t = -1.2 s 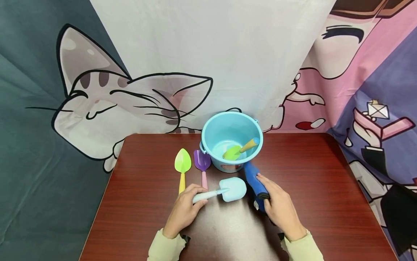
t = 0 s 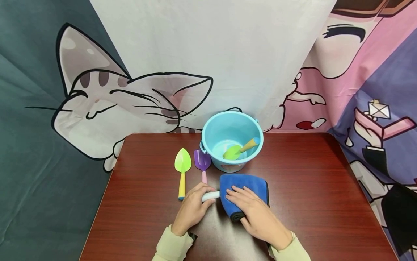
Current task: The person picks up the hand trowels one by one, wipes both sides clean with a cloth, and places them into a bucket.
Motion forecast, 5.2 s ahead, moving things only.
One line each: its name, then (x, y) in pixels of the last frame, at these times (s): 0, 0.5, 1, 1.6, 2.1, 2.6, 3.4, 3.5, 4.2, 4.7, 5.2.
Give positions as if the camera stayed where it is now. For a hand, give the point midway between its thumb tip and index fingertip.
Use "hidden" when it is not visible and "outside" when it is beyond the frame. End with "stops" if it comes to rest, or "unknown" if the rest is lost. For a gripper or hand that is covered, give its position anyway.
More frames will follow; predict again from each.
blue cloth with black trim: (242, 192) (242, 192) (246, 190) (250, 188) (261, 189) (262, 189) (260, 190) stops
light blue toy trowel: (217, 194) (217, 194) (221, 194) (225, 193) (218, 190) (218, 188) (215, 150) (216, 149) (217, 145) (214, 145) (212, 146)
left hand: (214, 197) (215, 197) (214, 198) (211, 198) (202, 197) (200, 192) (196, 157) (198, 154) (209, 143) (213, 143) (215, 141)
right hand: (234, 206) (235, 207) (240, 202) (253, 195) (266, 191) (268, 190) (265, 192) stops

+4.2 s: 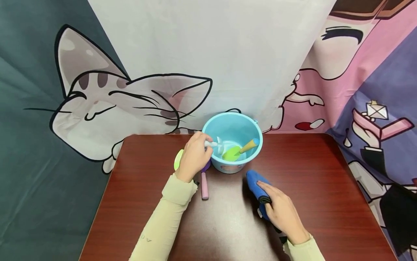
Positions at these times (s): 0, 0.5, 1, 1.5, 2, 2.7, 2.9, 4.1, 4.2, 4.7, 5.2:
blue cloth with black trim: (259, 191) (258, 191) (258, 191) (258, 191) (259, 190) (261, 190) (261, 190) (261, 191) (260, 191) (251, 193) (237, 199)
light blue toy trowel: (216, 146) (213, 146) (211, 147) (232, 151) stops
green trowel with yellow handle: (179, 162) (179, 162) (179, 162) (179, 162) (179, 162) (179, 162) (179, 162) (180, 173) (181, 174) (191, 191) (214, 207)
left hand: (209, 144) (213, 144) (214, 142) (201, 145) (178, 162) (176, 178) (178, 182) (179, 184) (180, 185) (187, 203) (203, 216)
right hand: (264, 193) (263, 192) (262, 193) (263, 192) (265, 192) (266, 191) (266, 191) (266, 191) (266, 190) (258, 195) (243, 201)

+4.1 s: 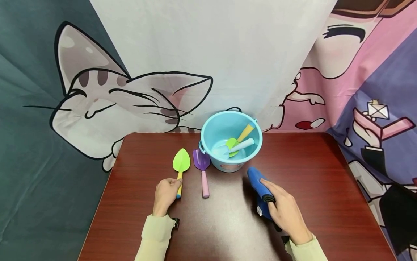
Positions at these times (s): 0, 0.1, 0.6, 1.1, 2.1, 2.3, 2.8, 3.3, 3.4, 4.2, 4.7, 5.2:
blue cloth with black trim: (261, 190) (260, 190) (251, 192) (237, 198) (246, 191) (249, 189) (253, 188) (238, 193) (239, 196) (245, 188) (254, 189) (259, 188)
green trowel with yellow handle: (180, 172) (181, 172) (192, 190) (215, 206) (222, 205) (220, 202) (218, 200) (218, 202) (215, 205) (220, 203) (218, 202) (217, 196)
left hand: (179, 182) (179, 184) (187, 201) (203, 215) (210, 213) (208, 211) (207, 211) (210, 211) (212, 212) (210, 213) (206, 212) (204, 208)
right hand: (266, 190) (266, 189) (258, 194) (243, 200) (242, 202) (253, 195) (259, 191) (235, 204) (231, 208) (240, 200) (258, 190) (264, 189)

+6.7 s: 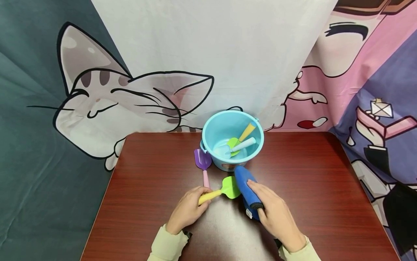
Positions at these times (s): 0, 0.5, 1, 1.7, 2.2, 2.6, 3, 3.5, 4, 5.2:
blue cloth with black trim: (249, 191) (237, 197) (237, 197) (245, 191) (257, 188) (256, 186) (245, 189) (243, 194) (247, 190) (266, 189)
green trowel with yellow handle: (222, 191) (215, 195) (213, 197) (225, 194) (223, 193) (223, 192) (225, 192) (220, 196) (225, 194) (211, 181)
left hand: (210, 198) (213, 197) (214, 198) (214, 200) (212, 199) (211, 198) (214, 197) (217, 198) (216, 199) (197, 188)
right hand: (255, 194) (234, 208) (229, 208) (244, 195) (261, 188) (262, 188) (248, 196) (235, 205) (241, 198) (270, 187)

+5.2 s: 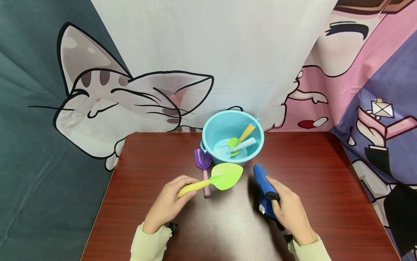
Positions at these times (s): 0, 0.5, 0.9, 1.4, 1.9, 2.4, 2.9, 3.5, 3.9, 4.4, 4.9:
green trowel with yellow handle: (211, 181) (205, 149) (211, 139) (213, 141) (212, 143) (219, 148) (234, 151) stops
left hand: (197, 188) (191, 157) (199, 144) (205, 140) (212, 141) (223, 151) (220, 150) (195, 158) (196, 173) (201, 180) (204, 182)

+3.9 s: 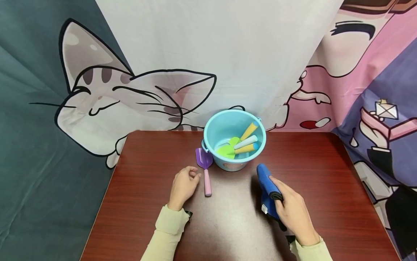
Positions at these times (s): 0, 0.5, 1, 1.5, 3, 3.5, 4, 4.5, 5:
blue cloth with black trim: (269, 188) (269, 188) (269, 188) (269, 188) (263, 191) (257, 191) (242, 192) (243, 194) (246, 192)
purple trowel with pink handle: (206, 170) (206, 170) (206, 170) (205, 169) (201, 188) (213, 193) (221, 193) stops
left hand: (197, 173) (202, 180) (205, 181) (204, 184) (189, 202) (198, 200) (208, 199) stops
right hand: (275, 187) (274, 188) (274, 188) (275, 188) (269, 191) (263, 193) (244, 197) (231, 204) (237, 203)

